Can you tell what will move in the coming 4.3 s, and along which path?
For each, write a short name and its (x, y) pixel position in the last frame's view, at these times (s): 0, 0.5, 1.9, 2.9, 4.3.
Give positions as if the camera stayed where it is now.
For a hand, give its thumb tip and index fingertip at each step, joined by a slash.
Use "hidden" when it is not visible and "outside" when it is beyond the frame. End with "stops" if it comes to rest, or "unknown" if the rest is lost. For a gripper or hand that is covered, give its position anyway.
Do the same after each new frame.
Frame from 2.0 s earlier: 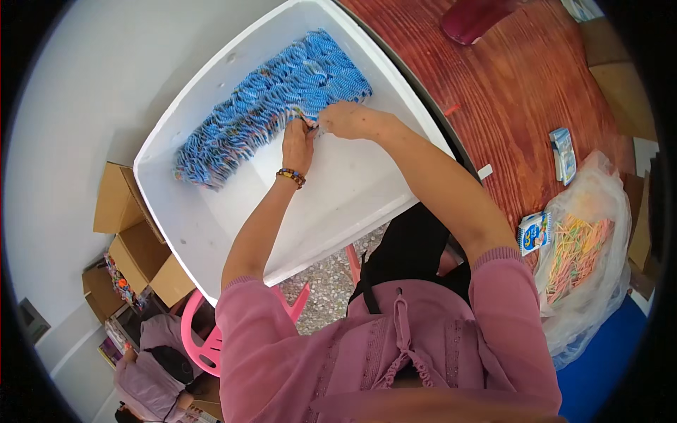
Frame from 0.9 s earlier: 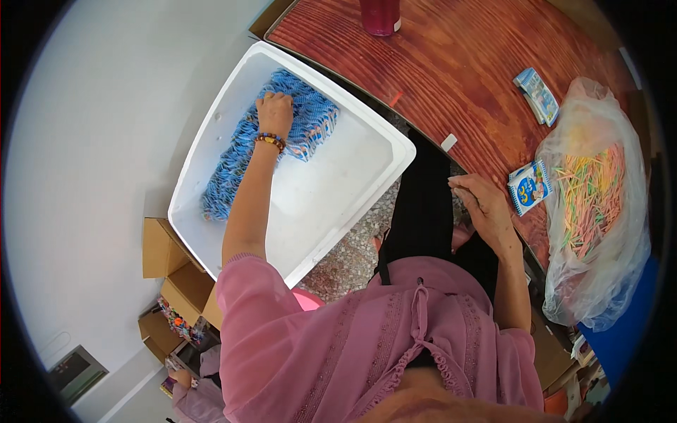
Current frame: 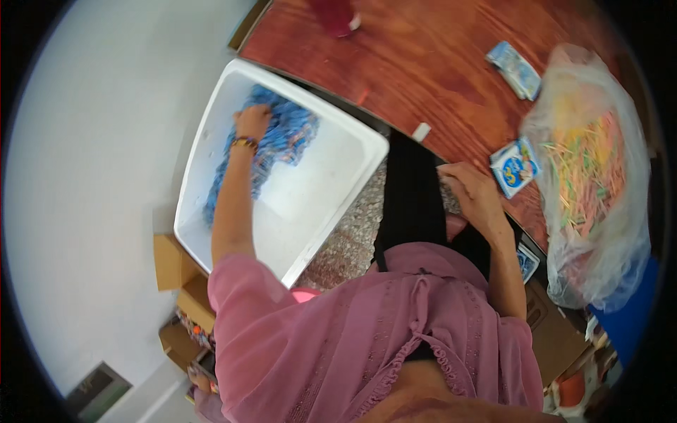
blue and white candy packet: (515, 168) (515, 168) (521, 152) (543, 169) (554, 186)
left hand: (267, 115)/(269, 114) (357, 110)/(360, 96) (496, 140)/(492, 129) (530, 151)/(531, 149) (536, 158)/(538, 156)
right hand: (449, 181)/(446, 171) (534, 162)/(540, 156) (541, 145)/(540, 139) (546, 177)/(543, 169) (547, 199)/(554, 173)

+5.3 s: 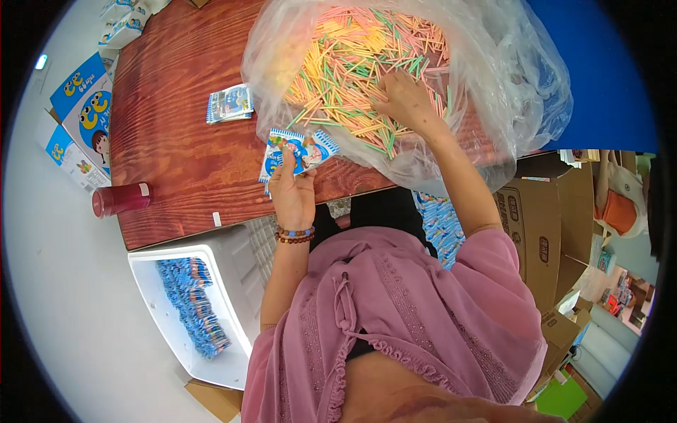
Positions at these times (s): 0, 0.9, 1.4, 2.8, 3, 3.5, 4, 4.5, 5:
blue and white candy packet: (312, 151) (313, 151) (316, 152) (320, 153) (321, 153) (336, 130) (335, 133) (326, 132) (322, 133)
bunch of colorful candy sticks: hidden (393, 78) (394, 91) (390, 86) (385, 90) (392, 92) (372, 111) (341, 119) (340, 119)
left hand: (285, 152)/(291, 147) (288, 155)/(294, 147) (288, 155)/(295, 148) (292, 156)/(298, 149) (292, 155)/(299, 150) (309, 132)/(319, 132) (310, 131)/(321, 129) (303, 134)/(313, 130) (300, 136)/(309, 130)
right hand: (379, 101)/(386, 87) (391, 88)/(387, 83) (384, 95)/(379, 87) (385, 85)/(383, 79) (380, 93)/(377, 81) (403, 82)/(398, 77) (386, 103)/(376, 99) (367, 93)/(358, 79) (387, 71)/(391, 71)

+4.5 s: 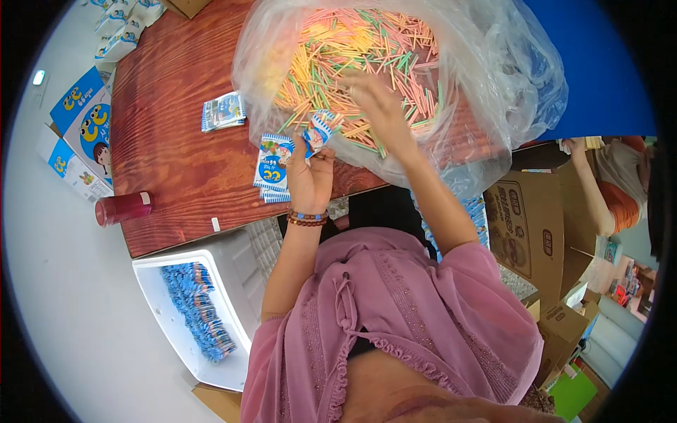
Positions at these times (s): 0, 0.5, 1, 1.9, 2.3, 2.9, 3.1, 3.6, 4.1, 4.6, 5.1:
blue and white candy packet: (317, 134) (314, 136) (318, 132) (328, 109) (356, 95) (302, 128) (277, 141) (228, 133) stops
blue and white candy packet: (274, 161) (274, 161) (274, 161) (274, 161) (274, 161) (274, 161) (274, 161) (274, 161) (274, 161) (278, 160) (271, 146)
left hand: (295, 138)/(305, 133) (293, 140)/(302, 134) (295, 137)/(304, 131) (300, 127)/(310, 110) (294, 130)/(299, 110) (307, 137)/(302, 117) (288, 151)/(289, 140) (223, 146)/(211, 141) (276, 163)/(258, 163) (267, 161)/(264, 165) (260, 157)/(257, 154)
right hand: (355, 94)/(346, 81) (378, 71)/(383, 71) (344, 113)/(340, 108) (346, 115)/(345, 97) (376, 111)/(377, 109) (323, 131)/(331, 126) (282, 141)/(286, 130) (232, 119)/(235, 113) (270, 118)/(267, 108) (286, 137)/(286, 132) (289, 124)/(279, 116)

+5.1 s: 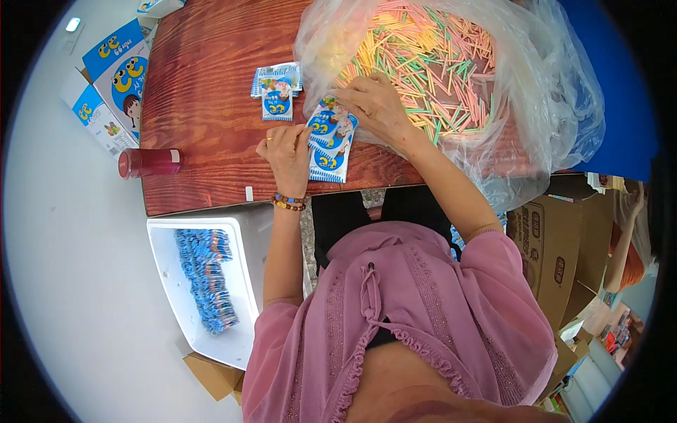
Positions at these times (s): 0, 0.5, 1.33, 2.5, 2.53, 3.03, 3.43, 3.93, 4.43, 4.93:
blue and white candy packet: (327, 123) (334, 111) (354, 121) (350, 127) (349, 127) (357, 131) (353, 132) (355, 132) (360, 134) (361, 134)
bunch of colorful candy sticks: hidden hidden hidden hidden hidden hidden hidden hidden (438, 93) (460, 84)
left hand: (310, 132)/(306, 129) (320, 113)/(320, 108) (339, 117)/(342, 114) (327, 124)/(338, 122) (324, 125)/(336, 123) (327, 129)/(339, 126) (324, 130)/(337, 123) (327, 131)/(334, 130) stops
right hand: (346, 105)/(338, 94) (358, 112)/(355, 111) (371, 118)/(368, 117) (420, 102)/(414, 100) (434, 94)/(429, 92) (473, 103)/(484, 109) (452, 105)/(462, 101) (442, 115)/(447, 103) (443, 109)/(448, 104) (452, 83)/(449, 80)

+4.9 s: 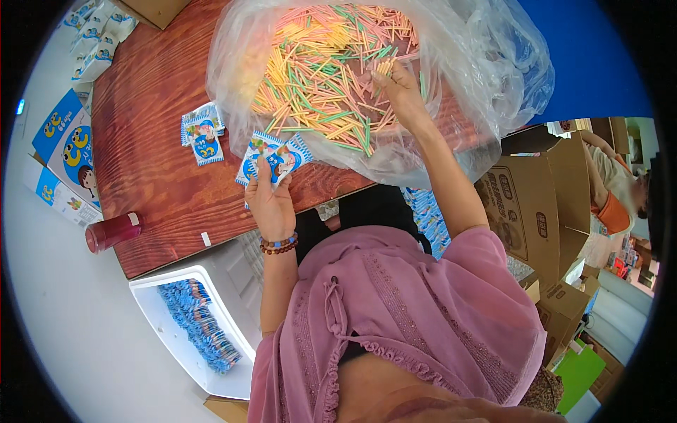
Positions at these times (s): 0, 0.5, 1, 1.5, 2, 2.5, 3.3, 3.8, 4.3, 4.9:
blue and white candy packet: (286, 159) (288, 160) (290, 157) (292, 153) (300, 131) (296, 135) (277, 144) (230, 146) (214, 166) (203, 152)
bunch of colorful candy sticks: (382, 73) (366, 78) (351, 83) (373, 76) (341, 88) (325, 105) (283, 123) hidden hidden hidden
left hand: (261, 164)/(264, 157) (263, 163)/(267, 156) (264, 162)/(268, 155) (268, 157)/(276, 151) (275, 141)/(286, 136) (271, 141)/(285, 136) (256, 148)/(270, 134) (223, 159)/(232, 136) (218, 169)/(215, 160) (225, 171)/(213, 167)
right hand: (373, 74)/(369, 72) (358, 80)/(356, 78) (347, 92)/(342, 88) (369, 68)/(360, 68) (358, 66)/(344, 66) (339, 89)/(328, 86) (293, 111)/(262, 94) (247, 142)/(247, 130) (224, 154)/(224, 151) (217, 122)/(220, 110)

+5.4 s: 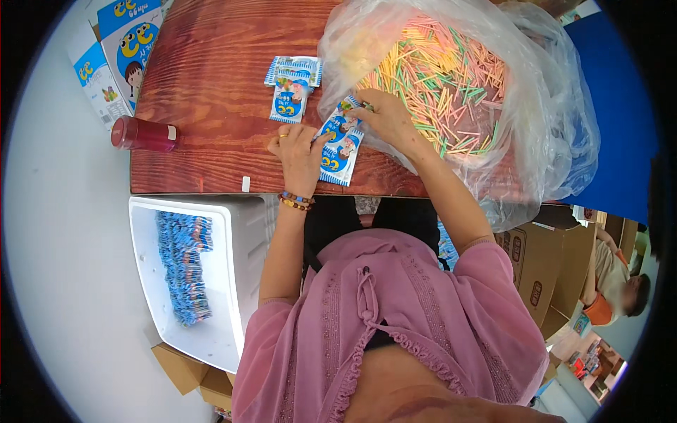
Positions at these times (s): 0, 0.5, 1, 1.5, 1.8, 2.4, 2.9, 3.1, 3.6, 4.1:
blue and white candy packet: (340, 124) (356, 127) (366, 131) (367, 137) (376, 139) (379, 139) (383, 150) (370, 150) (363, 144) (364, 141)
left hand: (327, 138)/(317, 134) (343, 127)/(345, 123) (345, 134)/(349, 128) (339, 130)/(345, 131) (340, 129)/(349, 129) (337, 132)/(348, 130) (351, 138)/(357, 137) (342, 136)/(348, 136) (328, 138)/(340, 139) (330, 137)/(339, 134)
right hand: (354, 113)/(357, 103) (376, 128)/(375, 130) (383, 132)/(377, 126) (392, 137)/(390, 131) (395, 150)/(392, 130) (405, 151)/(400, 136) (396, 165)/(403, 163) (401, 163)/(403, 158) (441, 93)/(446, 97) (423, 105)/(435, 98)

